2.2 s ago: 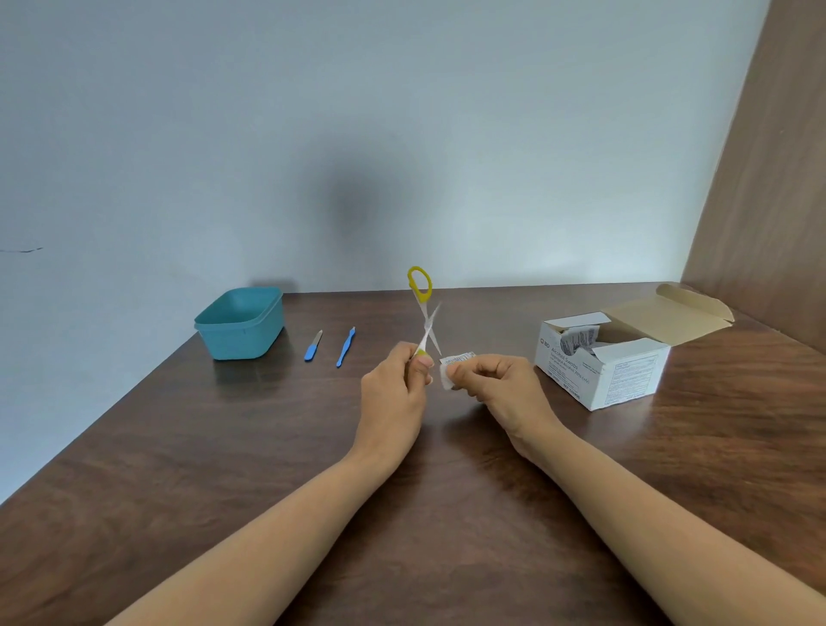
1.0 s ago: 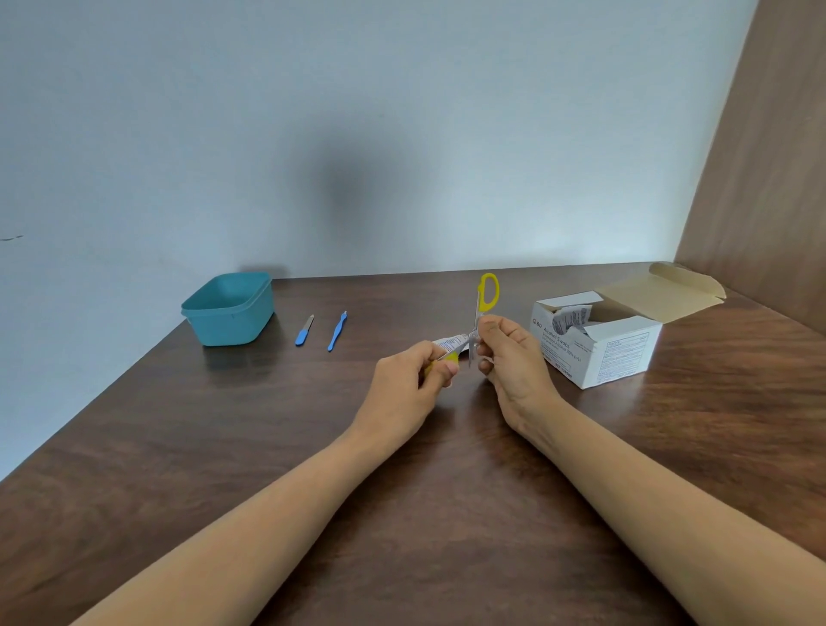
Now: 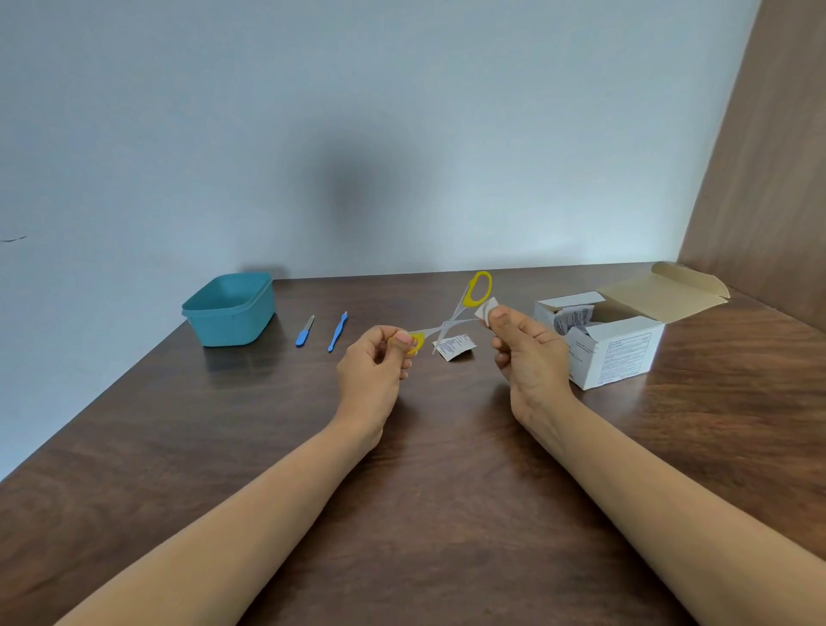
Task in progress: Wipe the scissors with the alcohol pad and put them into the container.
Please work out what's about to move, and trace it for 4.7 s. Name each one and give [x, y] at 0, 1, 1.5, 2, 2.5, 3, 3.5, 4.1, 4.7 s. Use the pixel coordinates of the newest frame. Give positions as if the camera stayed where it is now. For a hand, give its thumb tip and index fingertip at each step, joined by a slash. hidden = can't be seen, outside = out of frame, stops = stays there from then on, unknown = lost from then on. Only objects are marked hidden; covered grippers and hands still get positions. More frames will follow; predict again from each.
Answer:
small yellow-handled scissors: [450, 321] [469, 344] [441, 354] [429, 353] [426, 352] [422, 350] [426, 350] [424, 353] [431, 358]
white alcohol pad: [487, 311] [480, 306] [445, 336] [435, 363] [438, 369] [439, 377] [437, 367] [443, 382] [439, 373]
left hand: [402, 334]/[413, 338] [422, 335]/[434, 349] [411, 322]/[424, 332] [397, 318]/[411, 325] [394, 316]/[409, 321] [384, 314]/[400, 317] [391, 315]/[404, 319] [387, 317]/[402, 319] [392, 319]/[411, 318]
right hand: [490, 311]/[489, 308] [478, 303]/[471, 309] [441, 336]/[438, 345] [431, 356]/[429, 363] [433, 365]/[435, 370] [434, 376]/[438, 381] [433, 359]/[433, 367] [437, 376]/[439, 382] [434, 366]/[433, 370]

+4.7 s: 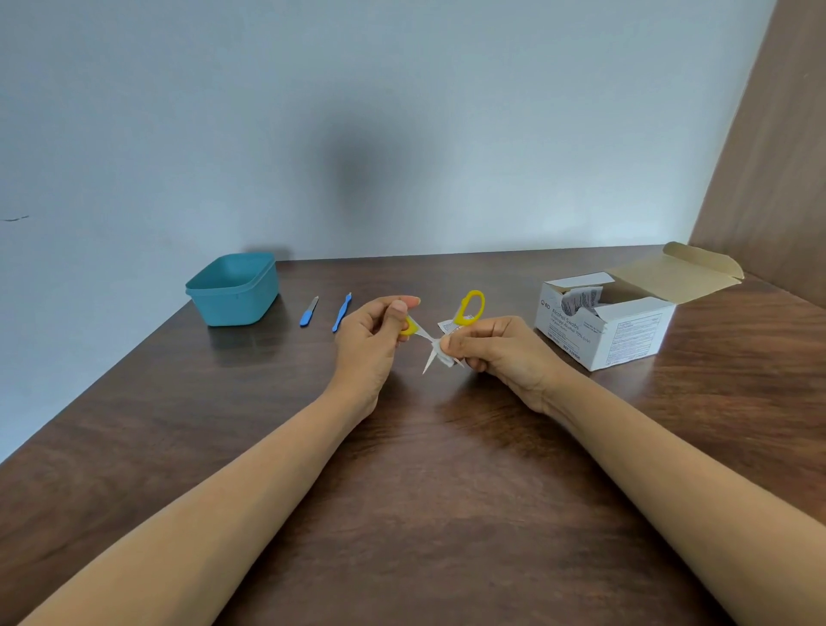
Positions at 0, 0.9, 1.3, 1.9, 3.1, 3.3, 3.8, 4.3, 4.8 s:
small yellow-handled scissors: [436, 338] [445, 341] [451, 340] [464, 343] [425, 322] [412, 322] [399, 324] [407, 346] [403, 341]
white alcohol pad: [444, 352] [450, 332] [451, 326] [469, 309] [484, 319] [475, 333] [455, 357] [434, 372] [434, 368]
left hand: [398, 298]/[416, 298] [417, 306]/[432, 301] [423, 308]/[438, 304] [425, 310]/[443, 310] [374, 280]/[389, 285] [366, 271]/[384, 277] [363, 255]/[388, 271] [401, 268]/[418, 287] [393, 261]/[409, 282]
right hand: [439, 346]/[438, 349] [444, 329]/[441, 333] [451, 324]/[447, 328] [466, 306]/[496, 306] [482, 312]/[513, 308] [471, 333]/[503, 315] [455, 353]/[492, 321] [435, 372]/[475, 332] [433, 368]/[480, 333]

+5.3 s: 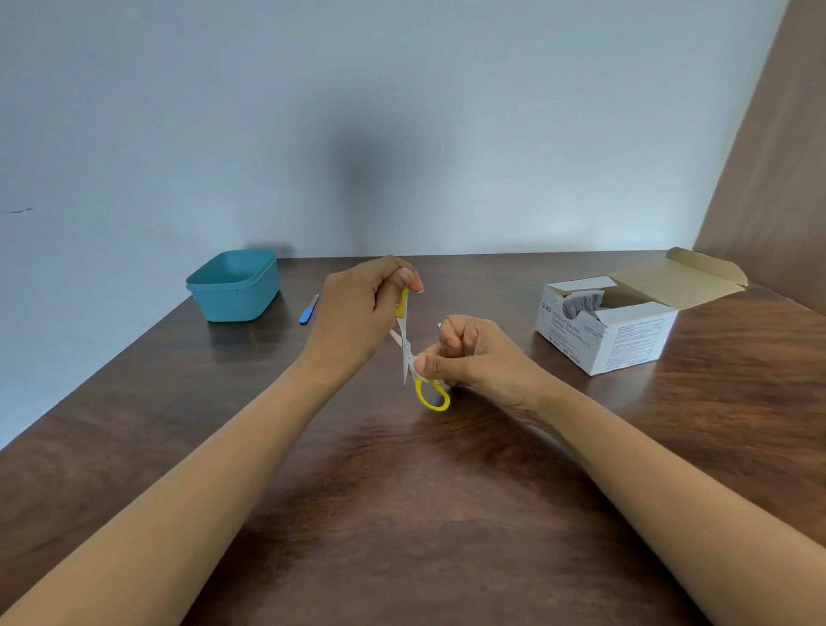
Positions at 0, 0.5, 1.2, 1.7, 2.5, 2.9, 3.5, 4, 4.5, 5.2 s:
small yellow-handled scissors: [408, 348] [467, 289] [447, 286] [457, 292] [474, 307] [473, 309] [475, 315] stops
white alcohol pad: [417, 367] [464, 308] [448, 330] [449, 328] [463, 317] [471, 309] [492, 298] [507, 293] [495, 299] [505, 287]
left hand: [400, 268]/[415, 286] [429, 304]/[430, 357] [433, 325]/[444, 352] [433, 327]/[435, 363] [449, 338]/[436, 373] [452, 340]/[432, 372] [458, 343]/[430, 372] [457, 350]/[430, 375] [458, 345]/[434, 372] [457, 343]/[428, 373]
right hand: [415, 367]/[459, 345] [462, 300]/[521, 312] [445, 322]/[507, 327] [448, 322]/[515, 330] [460, 314]/[526, 327] [471, 303]/[525, 326] [494, 292]/[541, 323] [510, 286]/[556, 322] [499, 293]/[543, 315] [505, 285]/[555, 298]

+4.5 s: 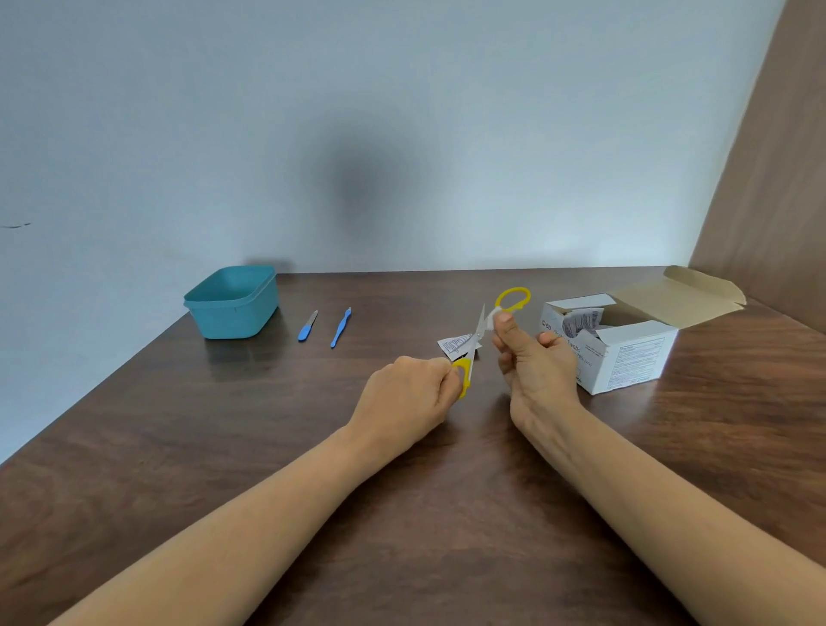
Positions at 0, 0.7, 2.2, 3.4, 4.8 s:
small yellow-handled scissors: [478, 336] [474, 336] [478, 333] [427, 314] [437, 336]
white alcohol pad: [496, 318] [505, 306] [513, 299] [467, 326] [453, 351]
left hand: [459, 365]/[434, 392] [457, 362]/[428, 393] [457, 363]/[431, 395] [417, 346]/[424, 382] [423, 343]/[405, 374]
right hand: [499, 312]/[544, 334] [506, 304]/[556, 318] [513, 298]/[552, 307] [466, 323]/[509, 317] [452, 347]/[494, 339]

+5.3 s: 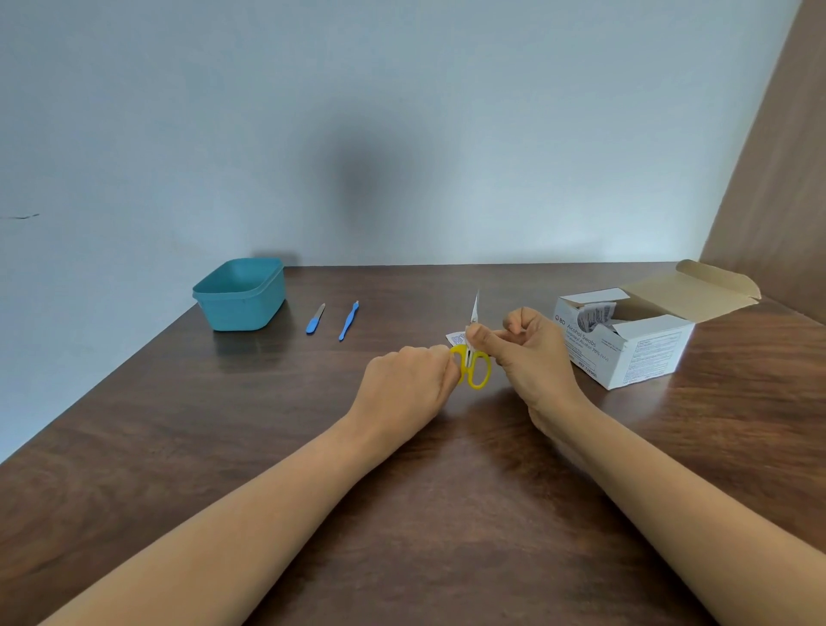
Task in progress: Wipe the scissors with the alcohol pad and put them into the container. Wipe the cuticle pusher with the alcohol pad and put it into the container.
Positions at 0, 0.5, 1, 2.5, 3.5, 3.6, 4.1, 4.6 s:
small yellow-handled scissors: [472, 343] [471, 348] [461, 339] [400, 299] [244, 286] [245, 289] hidden hidden
white alcohol pad: [470, 332] [466, 339] [472, 331] [408, 341] [336, 308] [335, 309] [341, 307] [377, 302]
left hand: [456, 359]/[431, 373] [449, 361]/[424, 377] [442, 343]/[423, 377] [377, 306]/[375, 336] [226, 260]/[219, 270] [225, 263]/[220, 271] [212, 272]/[217, 271] [332, 296]/[317, 304]
right hand: [468, 327]/[513, 332] [462, 335]/[513, 330] [470, 328]/[497, 334] [404, 342]/[450, 340] [333, 306]/[358, 315] [333, 306]/[358, 315] [338, 301]/[362, 312] [384, 285]/[399, 297]

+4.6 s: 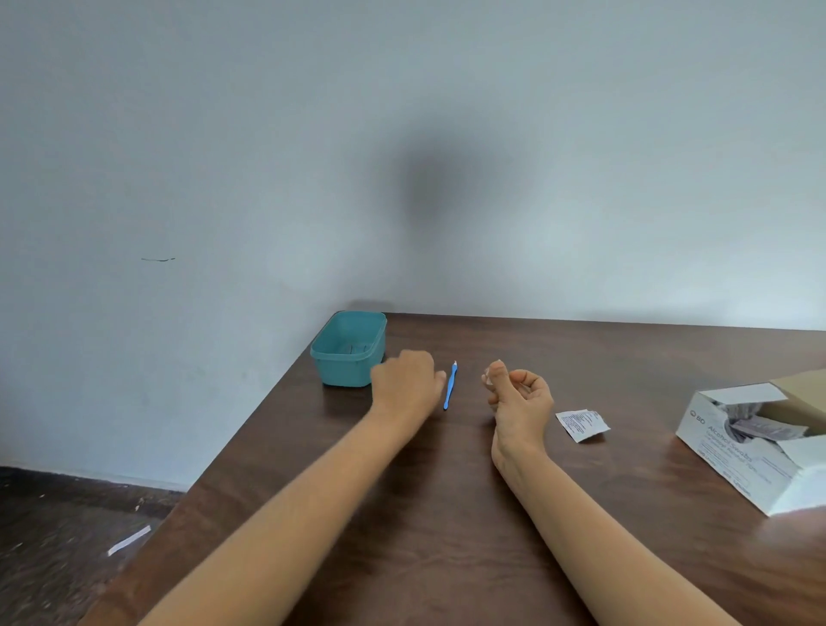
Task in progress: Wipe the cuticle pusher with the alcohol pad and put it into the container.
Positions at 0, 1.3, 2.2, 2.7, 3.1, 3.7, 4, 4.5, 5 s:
white alcohol pad: [487, 378] [552, 432] [600, 427] [603, 434] [595, 426] [606, 424] stops
blue cuticle pusher: [450, 386] [536, 407] [590, 453] [576, 453] [569, 451] [579, 453] stops
left hand: [438, 364]/[421, 369] [520, 443]/[522, 450] [572, 474]/[563, 478] [554, 471]/[548, 476] [552, 469]/[546, 471] [557, 473]/[554, 476] stops
right hand: [494, 361]/[511, 375] [559, 423]/[555, 424] [603, 432]/[603, 418] [607, 435]/[598, 414] [595, 435]/[593, 417] [599, 425]/[594, 427] [601, 428]/[599, 428] [600, 421]/[594, 426] [600, 418]/[596, 428]

